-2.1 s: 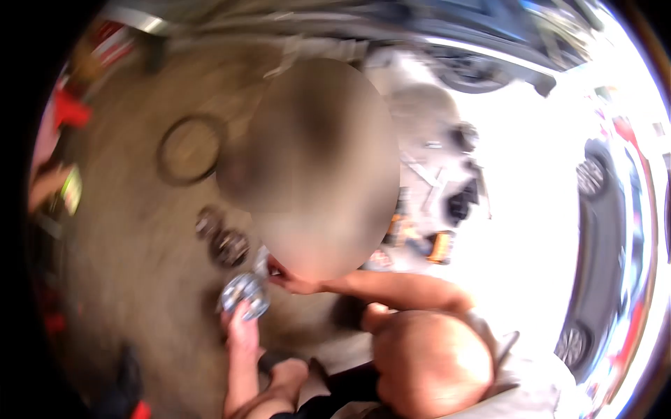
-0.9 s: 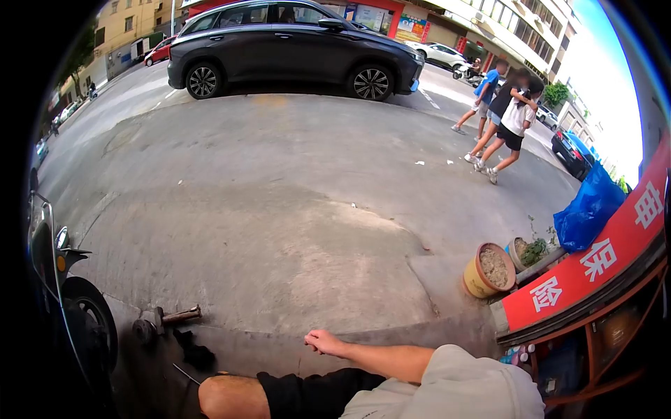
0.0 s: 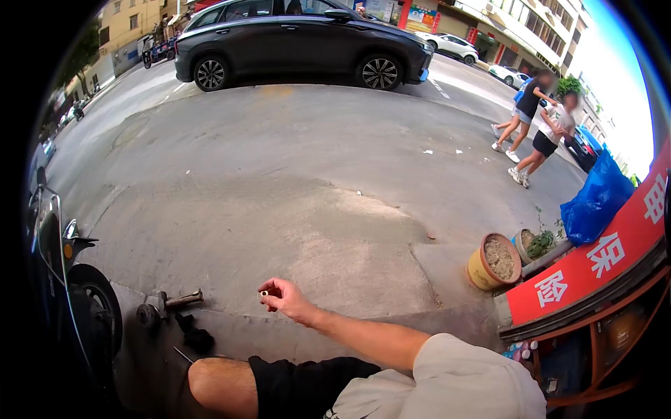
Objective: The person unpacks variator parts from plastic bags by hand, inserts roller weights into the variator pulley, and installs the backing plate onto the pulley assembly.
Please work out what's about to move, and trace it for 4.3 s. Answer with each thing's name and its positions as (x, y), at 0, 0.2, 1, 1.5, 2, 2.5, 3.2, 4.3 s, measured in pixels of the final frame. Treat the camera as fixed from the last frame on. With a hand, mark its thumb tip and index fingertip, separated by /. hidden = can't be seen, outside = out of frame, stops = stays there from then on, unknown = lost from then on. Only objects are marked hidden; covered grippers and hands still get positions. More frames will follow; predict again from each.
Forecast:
cream roller weight: (264, 294) (224, 299) (180, 408) outside outside outside outside outside
left hand: (197, 391)/(191, 386) outside outside outside outside outside stops
right hand: (262, 297)/(261, 292) (224, 305)/(220, 296) (184, 413)/(178, 405) outside outside outside outside outside

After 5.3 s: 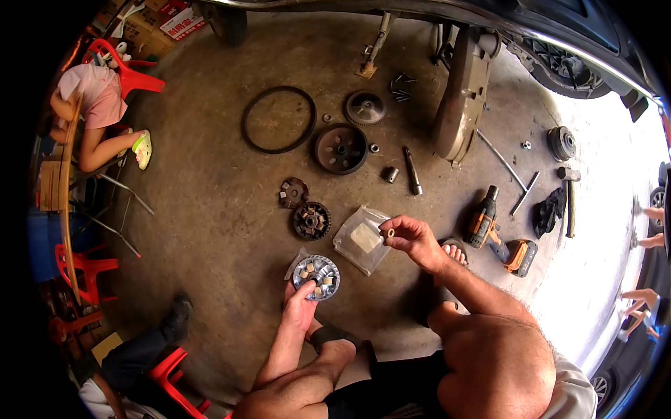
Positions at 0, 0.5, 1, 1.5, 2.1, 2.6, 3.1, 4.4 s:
silver variator pulley: (316, 277) (316, 277) (316, 277) (323, 271) (330, 272) (333, 274) stops
cream roller weight: (390, 233) (390, 231) (392, 232) (369, 246) (341, 267) (344, 269) hidden hidden
right hand: (388, 240)/(383, 229) (398, 231)/(384, 226) (400, 231)/(385, 227) (370, 250)/(372, 245) (348, 270)/(345, 260) (354, 271)/(349, 262) (356, 267)/(353, 256) (355, 272)/(352, 263)

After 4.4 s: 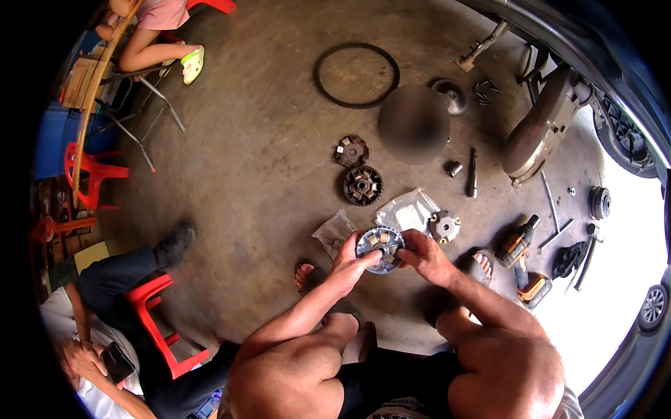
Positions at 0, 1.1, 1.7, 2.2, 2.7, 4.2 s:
silver variator pulley: (381, 249) (378, 253) (373, 254) (359, 253) (354, 247) (366, 252)
dark metal sleeve: (363, 186) (363, 186) (363, 186) (361, 186) (370, 178) (406, 164)
left hand: (380, 251)/(375, 234) (376, 254)/(373, 234) (371, 255)/(367, 236) (358, 255)/(354, 237) (351, 248)/(348, 236) (361, 251)/(359, 233)
right hand: (399, 252)/(398, 242) (399, 259)/(397, 241) (404, 229)/(400, 229) (366, 189)/(364, 175) (369, 184)/(369, 171) (382, 252)/(372, 239)

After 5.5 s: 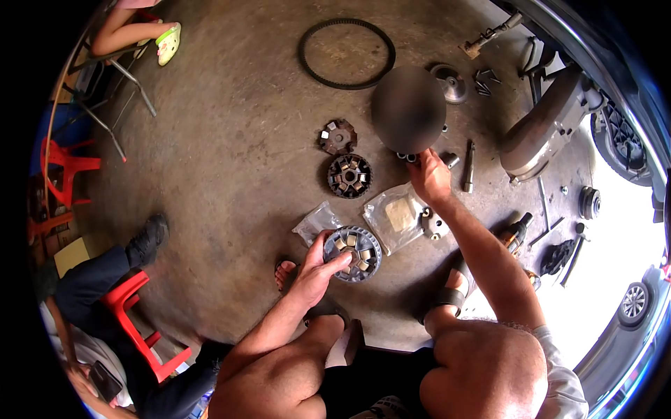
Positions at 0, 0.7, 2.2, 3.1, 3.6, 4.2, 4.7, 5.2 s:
silver variator pulley: (352, 253) (351, 248) (365, 241) (374, 242) (373, 243) stops
grey metal backing plate: (434, 223) (434, 223) (434, 223) (434, 223) (434, 219) (444, 220) (459, 230) (458, 237)
shiny metal sleeve: (412, 158) (426, 175) (372, 250) (375, 248) (375, 247) (374, 247) stops
left hand: (349, 253)/(345, 233) (349, 249)/(343, 229) (362, 256)/(362, 226) (367, 255)/(367, 228) (368, 255)/(366, 228) (365, 255)/(364, 230) stops
right hand: (413, 163)/(416, 148) (421, 179)/(426, 168) (377, 257)/(369, 241) (446, 234)/(452, 208) (433, 239)/(428, 208) (438, 236)/(433, 206) (490, 231)/(446, 207) (488, 231)/(446, 219)

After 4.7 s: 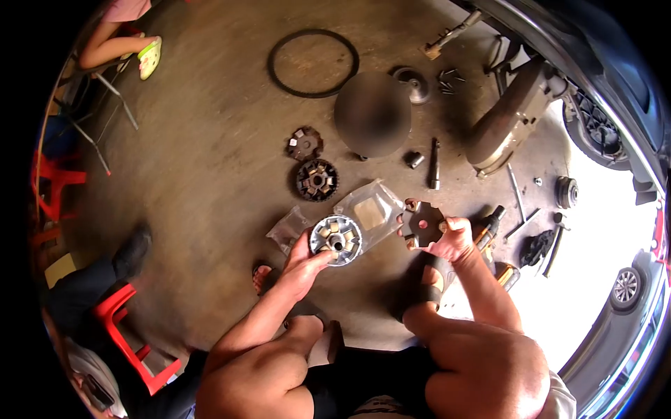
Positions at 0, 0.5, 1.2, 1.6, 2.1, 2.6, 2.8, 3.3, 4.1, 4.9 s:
grey metal backing plate: (423, 224) (423, 231) (421, 230) (418, 227) (394, 230) (383, 231) stops
right hand: (451, 221)/(407, 203) (451, 223)/(409, 214) (448, 221)/(407, 214) (446, 220)/(405, 210) (420, 224)/(383, 215) (410, 224)/(373, 213) stops

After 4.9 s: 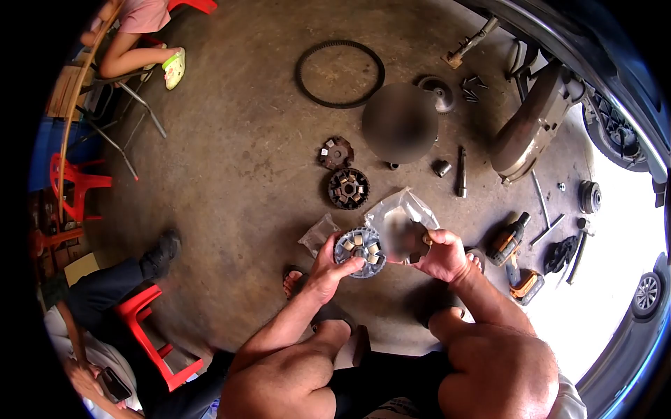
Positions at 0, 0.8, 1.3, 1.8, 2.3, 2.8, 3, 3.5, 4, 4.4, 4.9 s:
grey metal backing plate: (411, 240) (409, 240) (426, 220) (411, 218) (409, 219) (409, 219) (409, 219) (409, 219) (409, 220) (407, 222) (395, 223)
shiny metal sleeve: (360, 253) (359, 254) (355, 251) (356, 251) (363, 255) (380, 246) (435, 199) (443, 201) (443, 201) (443, 201) hidden
left hand: (360, 260)/(355, 235) (358, 259)/(358, 235) (352, 256)/(350, 232) (356, 255)/(351, 232) (340, 241)/(353, 231) (346, 241)/(355, 233) (342, 241)/(351, 232) (339, 238)/(348, 229) (337, 238)/(349, 230) (337, 238)/(349, 229) (334, 232)/(351, 225)
right hand: (434, 230)/(400, 222) (435, 232)/(396, 223) (435, 224)/(421, 205) (406, 237)/(406, 205) (367, 265)/(364, 247) (386, 250)/(379, 235) (432, 206)/(434, 195) (438, 216)/(440, 194) (410, 231)/(403, 207) (411, 235)/(403, 206) (411, 239)/(399, 199)

